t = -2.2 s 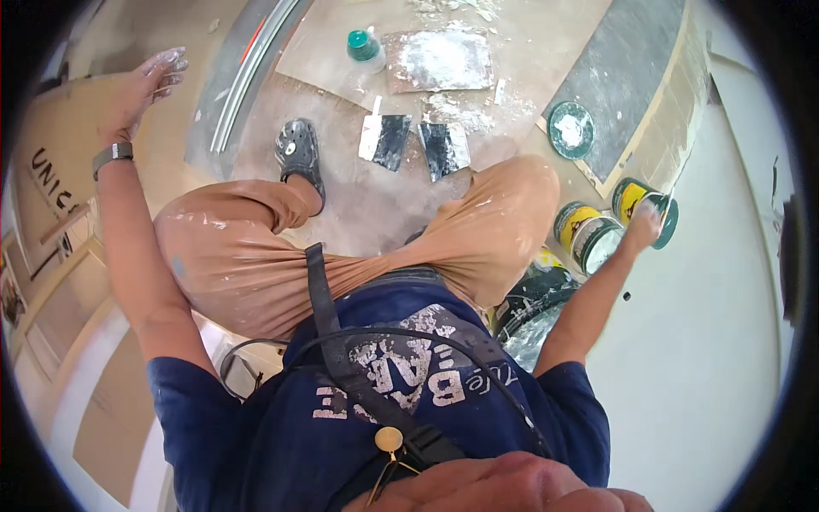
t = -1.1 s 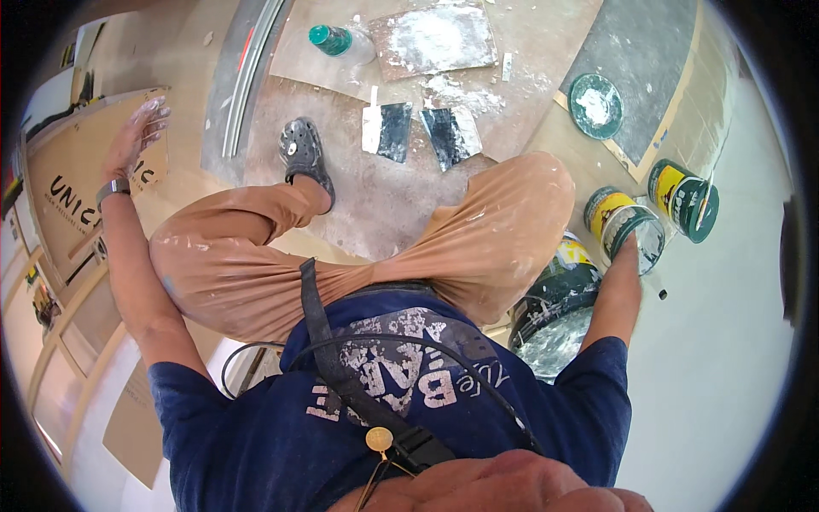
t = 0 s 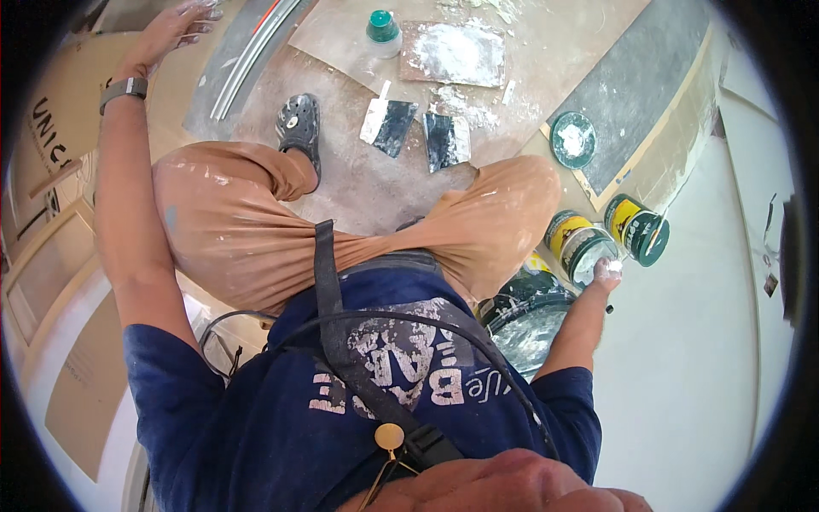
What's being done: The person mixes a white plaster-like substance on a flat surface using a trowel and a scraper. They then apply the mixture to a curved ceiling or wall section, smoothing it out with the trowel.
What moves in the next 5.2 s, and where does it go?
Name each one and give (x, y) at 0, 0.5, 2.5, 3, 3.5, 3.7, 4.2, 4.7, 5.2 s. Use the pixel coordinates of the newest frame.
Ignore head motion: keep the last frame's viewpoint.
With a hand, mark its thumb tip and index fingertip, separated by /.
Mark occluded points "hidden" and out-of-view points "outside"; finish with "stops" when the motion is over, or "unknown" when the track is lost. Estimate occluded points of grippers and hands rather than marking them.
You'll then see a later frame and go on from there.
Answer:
left hand: (201, 7)/(215, 5) (193, 10)/(207, 7) (161, 54)/(176, 46) unknown
right hand: (625, 265)/(621, 259) (589, 82)/(581, 81) (464, 70)/(464, 66) (469, 62)/(469, 55) (473, 72)/(467, 65) (475, 70)/(469, 59) (478, 65)/(483, 64) (452, 76)/(459, 65) (471, 76)/(468, 64)

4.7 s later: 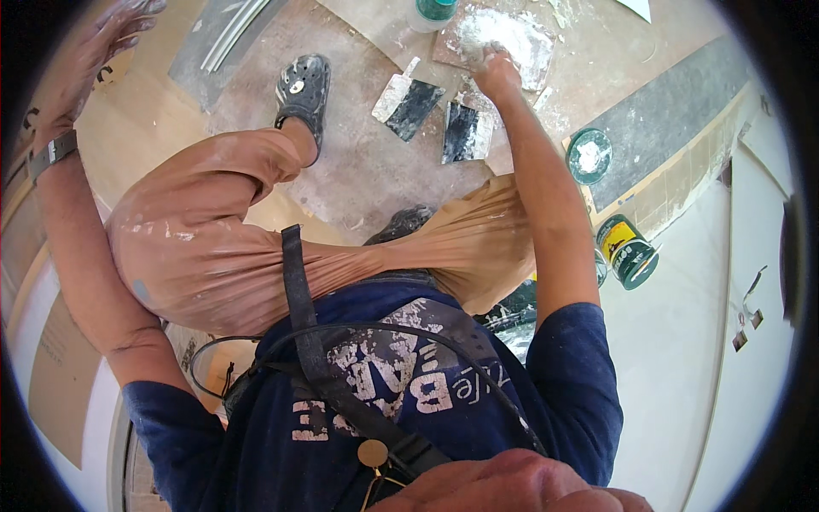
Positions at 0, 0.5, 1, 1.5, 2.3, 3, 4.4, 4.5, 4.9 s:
clear plastic water bottle: (431, 17) (431, 17) (431, 17) (431, 17) (431, 17) (427, 17) (377, 14) (380, 16) (376, 21)
green bottle cap: (438, 6) (438, 6) (438, 6) (438, 6) (438, 6) (437, 2) outside (367, 0) (364, 6)
left hand: (134, 20)/outside (120, 23)/(136, 12) (137, 3)/outside outside (332, 18)/outside (410, 34)/outside (390, 31)/(363, 12) (392, 32)/(364, 14) (389, 43)/(363, 22)
right hand: (478, 61)/(488, 49) (499, 65)/(498, 50) (499, 72)/(493, 54) (620, 170)/(632, 162) (566, 246)/(561, 240) (564, 244)/(559, 238) (532, 43)/(534, 42) (534, 33)/(535, 33) (519, 31)/(528, 29)

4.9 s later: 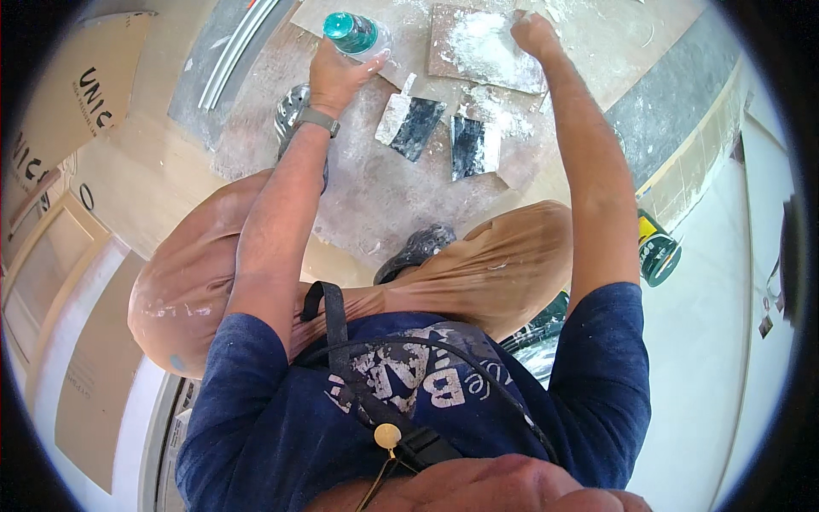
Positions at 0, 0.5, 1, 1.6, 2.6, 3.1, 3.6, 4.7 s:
clear plastic water bottle: (366, 41) (367, 41) (379, 42) (380, 40) (393, 41) (392, 44) (396, 43) (546, 77)
green bottle cap: (347, 29) (352, 28) (368, 27) (370, 26) (395, 21) (393, 24) (399, 26) (632, 91)
left hand: (384, 61)/(355, 42) (388, 60)/(358, 35) (397, 64)/(369, 38) (398, 62)/(370, 37) (405, 57)/(380, 23) (405, 61)/(380, 26) (408, 63)/(383, 23) (500, 95)/(500, 39)
right hand: (516, 30)/(525, 27) (511, 36)/(507, 27) (495, 61)/(490, 49) (502, 68)/(493, 58) (505, 84)/(511, 80) (509, 60)/(522, 49) (502, 77)/(494, 59) (636, 66)/(642, 66)

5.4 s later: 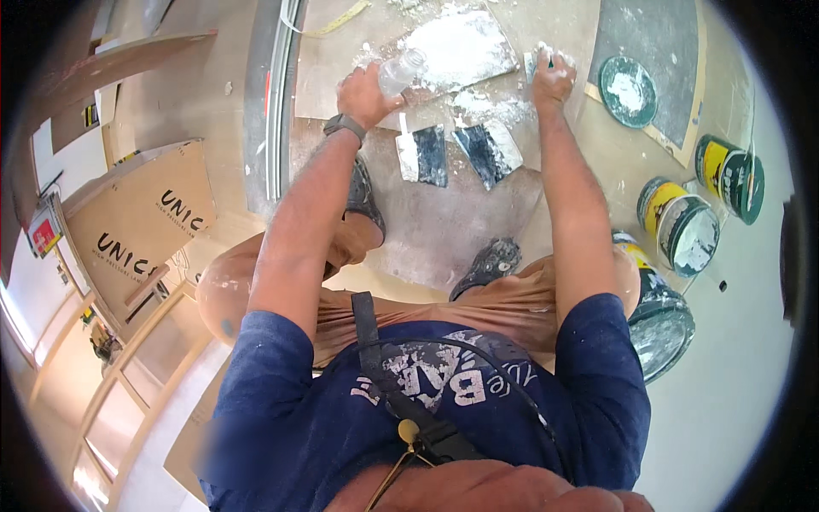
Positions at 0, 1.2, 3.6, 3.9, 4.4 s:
left hand: (397, 98)/(377, 66) (407, 92)/(385, 65) (412, 89)/(389, 60) stops
right hand: (539, 52)/(549, 56) (488, 162)/(498, 159) (498, 150)/(501, 149) stops

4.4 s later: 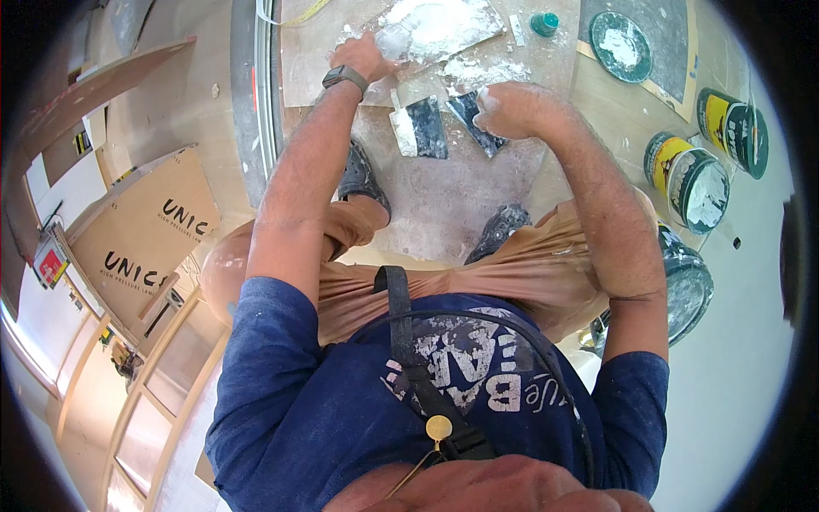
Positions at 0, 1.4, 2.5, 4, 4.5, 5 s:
clear plastic water bottle: (389, 45) (333, 46) (341, 57) stops
wide metal plaster scraper: (418, 129) (418, 129) (428, 135) (208, 213) (202, 217) (197, 206)
wide metal plaster scraper: (473, 119) (473, 119) (458, 120) (405, 12) (396, 14) (409, 59)
left hand: (397, 65)/(367, 41) (352, 42)/(314, 30) (424, 130)/(411, 129) (206, 220)/(196, 190) (207, 214)/(195, 185) (212, 194)/(200, 161)
right hand: (486, 118)/(495, 114) (501, 111)/(525, 96) (474, 106)/(487, 93) (439, 7)/(438, 2) (441, 6)/(436, 1) (431, 43)/(438, 34)

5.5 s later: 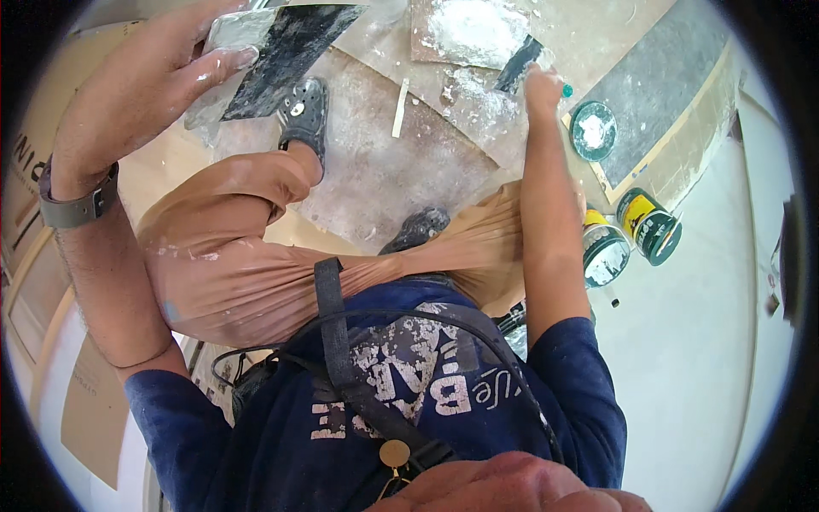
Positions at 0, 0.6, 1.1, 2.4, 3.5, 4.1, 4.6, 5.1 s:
wide metal plaster scraper: (269, 60) (259, 71) (253, 77) (245, 92) (254, 91) (261, 80) stops
wide metal plaster scraper: (521, 64) (501, 26) (522, 61) (467, 62) (494, 8) (509, 18) (519, 25) (513, 70)
left hand: (231, 60)/(235, 13) (206, 73)/(212, 28) (197, 80)/(209, 34) (185, 88)/(193, 45) (189, 87)/(196, 49) (199, 77)/(205, 41) (205, 72)/(212, 39) (209, 71)/(213, 42)
right hand: (526, 63)/(533, 63) (504, 35)/(509, 36) (520, 53)/(526, 54) (477, 54)/(482, 47) (500, 8)/(505, 7) (523, 27)/(524, 27) (525, 42)/(530, 42) (530, 74)/(527, 68)

